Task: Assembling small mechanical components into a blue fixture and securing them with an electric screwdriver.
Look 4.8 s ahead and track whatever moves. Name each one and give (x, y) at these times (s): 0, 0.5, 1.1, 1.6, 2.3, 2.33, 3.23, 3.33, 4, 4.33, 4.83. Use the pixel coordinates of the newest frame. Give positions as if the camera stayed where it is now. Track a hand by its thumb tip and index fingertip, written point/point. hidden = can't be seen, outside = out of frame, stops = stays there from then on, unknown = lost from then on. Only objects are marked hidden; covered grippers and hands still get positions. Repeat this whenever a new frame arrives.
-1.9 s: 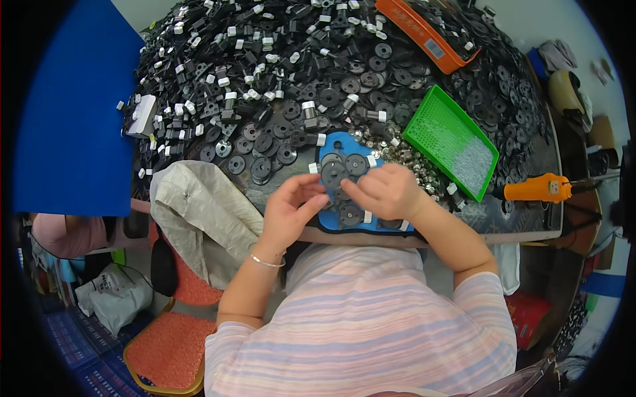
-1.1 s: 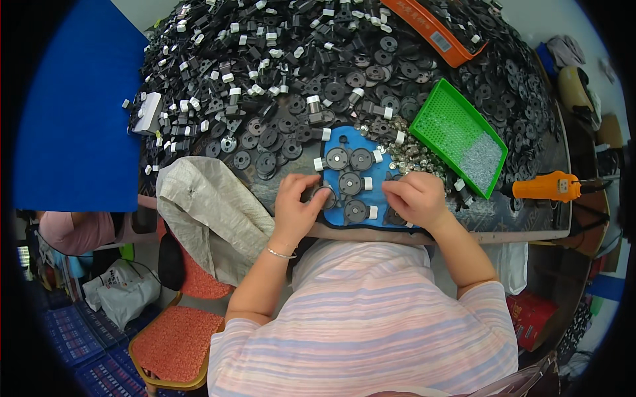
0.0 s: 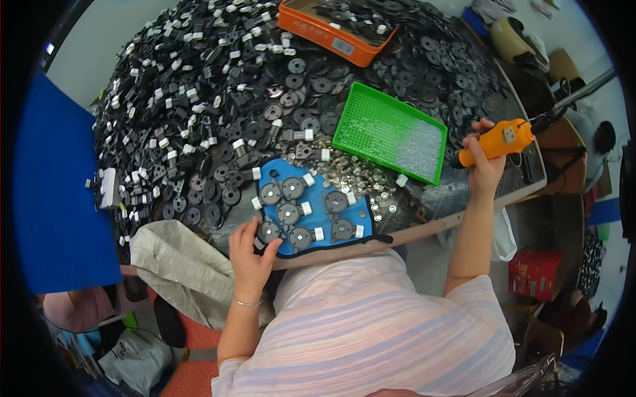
orange electric screwdriver: (496, 142) (450, 120) (445, 120) (463, 137) (444, 158) (442, 159) (430, 170) (430, 170) (414, 180) (397, 179) (382, 175)
left hand: (278, 242)/(255, 221) (331, 219)/(331, 190) (331, 216)/(332, 195) (330, 216)/(327, 194) (333, 216)/(329, 195) (333, 216)/(329, 195) (329, 216)/(327, 191) (328, 217)/(327, 192) stops
right hand: (469, 141)/(482, 120) (419, 114)/(432, 106) (412, 115)/(426, 107) (426, 130)/(440, 118) (406, 160)/(417, 141) (403, 162)/(413, 142) (385, 174)/(399, 154) (385, 174)/(399, 154) (366, 190)/(376, 168) (348, 189)/(359, 174) (338, 207)/(342, 180)

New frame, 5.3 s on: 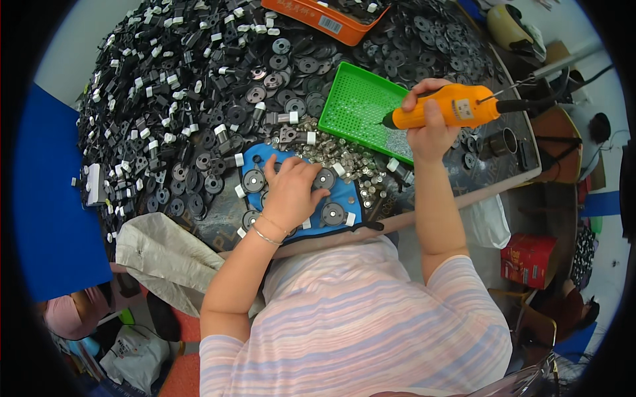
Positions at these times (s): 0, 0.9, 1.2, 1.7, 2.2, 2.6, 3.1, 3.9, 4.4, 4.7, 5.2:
orange electric screwdriver: (445, 109) (429, 109) (433, 140) (360, 154) (435, 121) (429, 114) (424, 108) (360, 164) (409, 163) (449, 110) (427, 100)
left hand: (325, 193)/(320, 169) (324, 193)/(320, 169) (324, 193)/(319, 168) (323, 192)/(320, 170) (325, 195)/(321, 170) (323, 196)/(320, 170) (324, 196)/(319, 169) (324, 190)/(320, 175) (323, 192)/(323, 165) (318, 204)/(319, 172) (328, 230)/(334, 204)
right hand: (421, 102)/(434, 88) (399, 104)/(408, 90) (418, 151)/(402, 121) (313, 182)/(315, 155) (429, 132)/(409, 107) unknown

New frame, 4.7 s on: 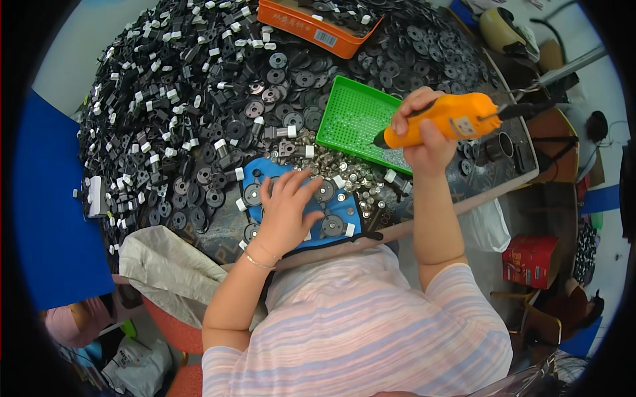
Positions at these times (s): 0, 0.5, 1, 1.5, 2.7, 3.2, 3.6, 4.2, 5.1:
orange electric screwdriver: (442, 120) (420, 110) (445, 126) (415, 196) (441, 195) (439, 200) (437, 203) (398, 194) (430, 131)
black disc assembly with white tab: (333, 225) (331, 225) (338, 215) (338, 214) (340, 215) (338, 218) (339, 217) (338, 217) (341, 212)
left hand: (317, 216)/(317, 184) (328, 241)/(333, 216) (335, 230)/(337, 205) (336, 230)/(337, 203) (335, 230)/(339, 200) (342, 220)/(340, 215) (338, 218)/(337, 213) (340, 230)/(338, 206) (346, 226)/(335, 208)
right hand: (420, 126)/(413, 106) (392, 108)/(398, 98) (433, 131)/(419, 110) (382, 220)/(374, 194) (440, 234)/(404, 205) (441, 230)/(413, 203) (432, 238)/(406, 207) (371, 223)/(353, 199) (397, 132)/(406, 115)

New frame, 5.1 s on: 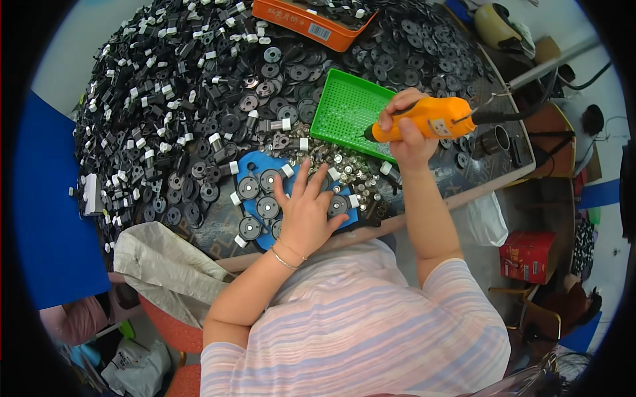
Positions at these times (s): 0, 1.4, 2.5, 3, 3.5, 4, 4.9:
orange electric screwdriver: (425, 120) (402, 202) (450, 128) (422, 104) (415, 104) (413, 119) (348, 130)
black disc assembly with white tab: (270, 181) (270, 181) (270, 181) (271, 181) (290, 181) stops
left hand: (342, 220)/(331, 201) (335, 213)/(335, 197) (300, 211)/(286, 187) (280, 190)/(268, 172) (297, 193)/(287, 172) (298, 197)/(291, 173) (300, 196)/(294, 171)
right hand: (392, 121)/(401, 105) (368, 231)/(357, 205) (437, 125)/(435, 106) (397, 99)/(403, 89) (390, 100)/(395, 91) (397, 127)/(381, 108) (319, 162)/(307, 141)

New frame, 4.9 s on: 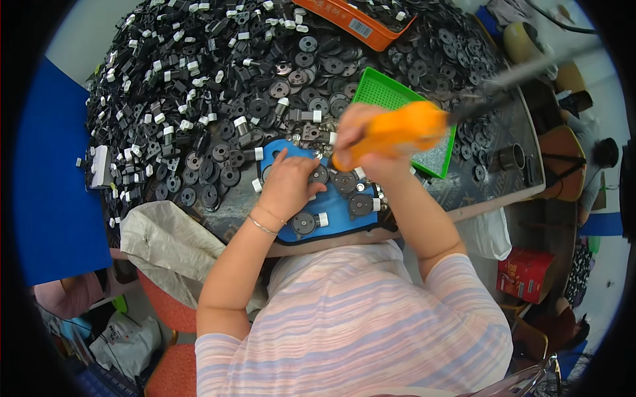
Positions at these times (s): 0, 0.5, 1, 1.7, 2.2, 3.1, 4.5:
orange electric screwdriver: (393, 134) (437, 106) (420, 98) (406, 127) (355, 136) (418, 92) (357, 142)
right hand: (361, 163)/(349, 139) (411, 103)/(414, 89) (386, 97)/(392, 87) (375, 145)/(363, 118) (312, 162)/(311, 143) (387, 88)/(394, 78) (323, 182)/(311, 158)

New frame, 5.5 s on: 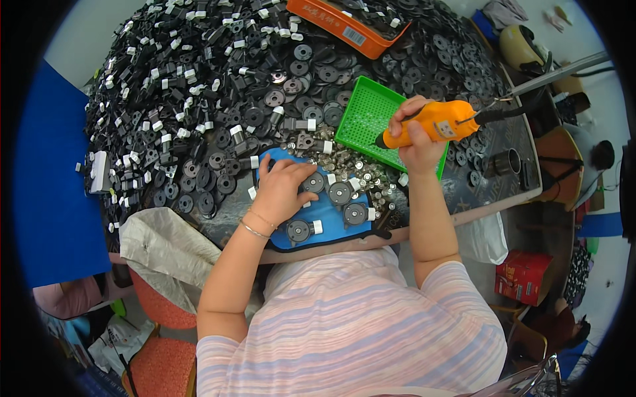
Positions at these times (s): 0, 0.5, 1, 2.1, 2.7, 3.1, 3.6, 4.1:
orange electric screwdriver: (432, 124) (435, 145) (304, 137) (436, 109) (412, 104) (409, 104) (418, 104) (342, 141)
black disc assembly with white tab: hidden (271, 185) (272, 184) (271, 181) (291, 174) stops
left hand: (313, 198)/(314, 169) (288, 207)/(277, 168) (278, 193)/(268, 172) (277, 194)/(265, 168) (297, 188)/(288, 161) stops
right hand: (404, 122)/(409, 111) (434, 157)/(413, 128) (262, 170)/(261, 147) (414, 102)/(417, 92) (380, 102)/(387, 91) (382, 102)/(383, 90) (392, 98)/(396, 89) (297, 171)/(299, 150)

